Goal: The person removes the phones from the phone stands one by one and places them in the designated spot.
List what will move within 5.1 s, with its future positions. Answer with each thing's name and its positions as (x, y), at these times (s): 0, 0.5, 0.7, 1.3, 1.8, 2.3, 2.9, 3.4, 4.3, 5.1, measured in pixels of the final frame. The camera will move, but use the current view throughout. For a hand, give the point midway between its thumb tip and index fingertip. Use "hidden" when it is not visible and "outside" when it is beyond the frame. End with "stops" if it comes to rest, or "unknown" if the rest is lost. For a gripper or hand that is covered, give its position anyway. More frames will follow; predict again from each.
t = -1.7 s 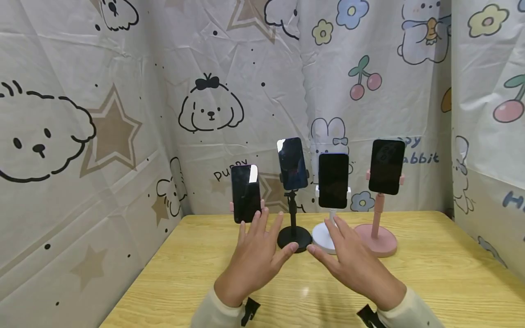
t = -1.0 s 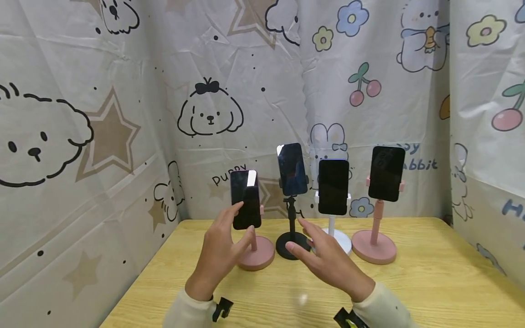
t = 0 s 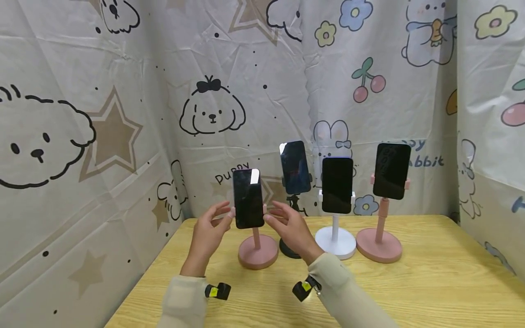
phone with purple-pink edges: (249, 198) (248, 198) (248, 198) (249, 197) (249, 199) (253, 203) (262, 211) (280, 223) (306, 239) (319, 251)
short pink phone stand: (257, 240) (256, 239) (256, 240) (257, 239) (257, 241) (259, 246) (269, 255) (271, 268) (291, 287) (313, 305)
left hand: (228, 205) (231, 205) (233, 205) (233, 205) (234, 207) (237, 211) (248, 223) (262, 235) (286, 252) (296, 262)
right hand: (262, 207) (256, 204) (255, 205) (254, 206) (255, 207) (257, 210) (267, 219) (284, 233) (311, 251) (325, 262)

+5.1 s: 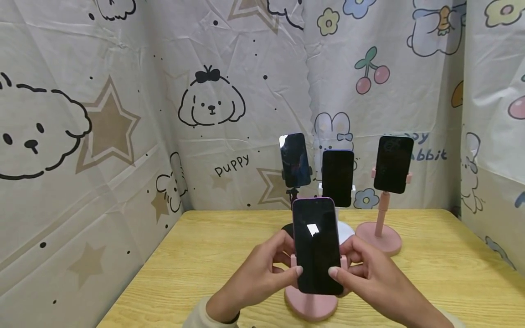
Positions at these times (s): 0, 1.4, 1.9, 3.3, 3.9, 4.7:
short pink phone stand: (311, 300) (312, 292) stops
left hand: (295, 257) (299, 245) (301, 244) (296, 245) (289, 250) (290, 251)
right hand: (324, 257) (319, 251) (320, 252) (317, 239) (305, 225) (303, 225)

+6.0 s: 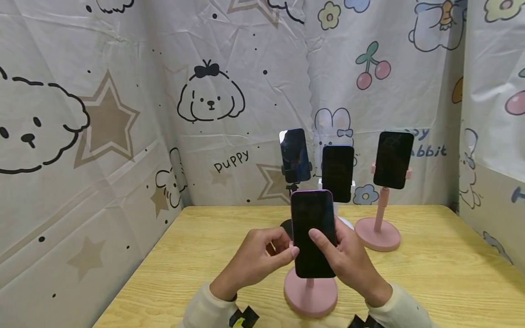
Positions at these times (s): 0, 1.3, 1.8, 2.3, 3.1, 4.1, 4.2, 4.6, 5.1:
right hand: (303, 221) (308, 223) (309, 225) (308, 226) (307, 228) (313, 217) (313, 217) (310, 222) (312, 225)

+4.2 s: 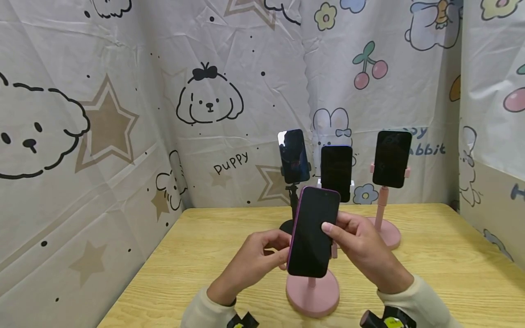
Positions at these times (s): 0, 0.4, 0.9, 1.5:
phone with purple-pink edges: (313, 231) (311, 236) (313, 242) (336, 226)
short pink phone stand: (312, 283) (312, 285) (312, 293) (303, 266)
left hand: (290, 244) (290, 244) (289, 243) (277, 234)
right hand: (311, 218) (308, 222) (310, 225) (334, 212)

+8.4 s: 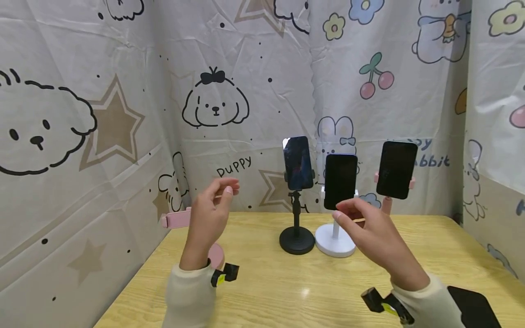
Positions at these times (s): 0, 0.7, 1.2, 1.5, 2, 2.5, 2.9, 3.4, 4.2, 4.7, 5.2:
dark blue phone: (298, 163) (298, 163) (298, 163) (297, 162) (297, 163) (296, 163) (294, 166) (293, 170) (297, 186) (303, 195) (307, 201)
black phone stand: (296, 213) (296, 213) (297, 213) (297, 213) (296, 213) (296, 214) (295, 216) (292, 222) (295, 243) (300, 254) (302, 263)
left hand: (231, 184) (262, 175) (273, 169) (275, 166) (277, 166) (276, 166) (275, 168) (272, 173) (274, 190) (278, 196) (279, 206)
right hand: (326, 208) (295, 178) (300, 169) (300, 166) (295, 169) (298, 169) (299, 172) (299, 179) (306, 196) (314, 206) (317, 213)

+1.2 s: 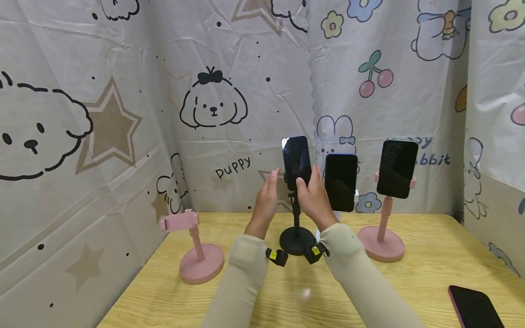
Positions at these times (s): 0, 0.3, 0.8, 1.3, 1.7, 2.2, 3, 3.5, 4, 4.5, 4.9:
dark blue phone: (297, 163) (297, 163) (296, 163) (295, 164) (294, 166) (292, 171) (296, 187) (303, 196) (307, 202) (308, 204) (310, 207)
black phone stand: (296, 214) (296, 214) (296, 214) (296, 215) (295, 217) (292, 223) (295, 245) (300, 257) (302, 265) (302, 266) (304, 272)
left hand: (272, 169) (274, 167) (275, 166) (275, 166) (274, 169) (271, 174) (273, 191) (277, 198) (279, 208) (282, 214) (284, 220)
right hand: (300, 170) (299, 166) (295, 169) (297, 169) (298, 173) (298, 179) (306, 197) (314, 207) (317, 214) (318, 217) (319, 222)

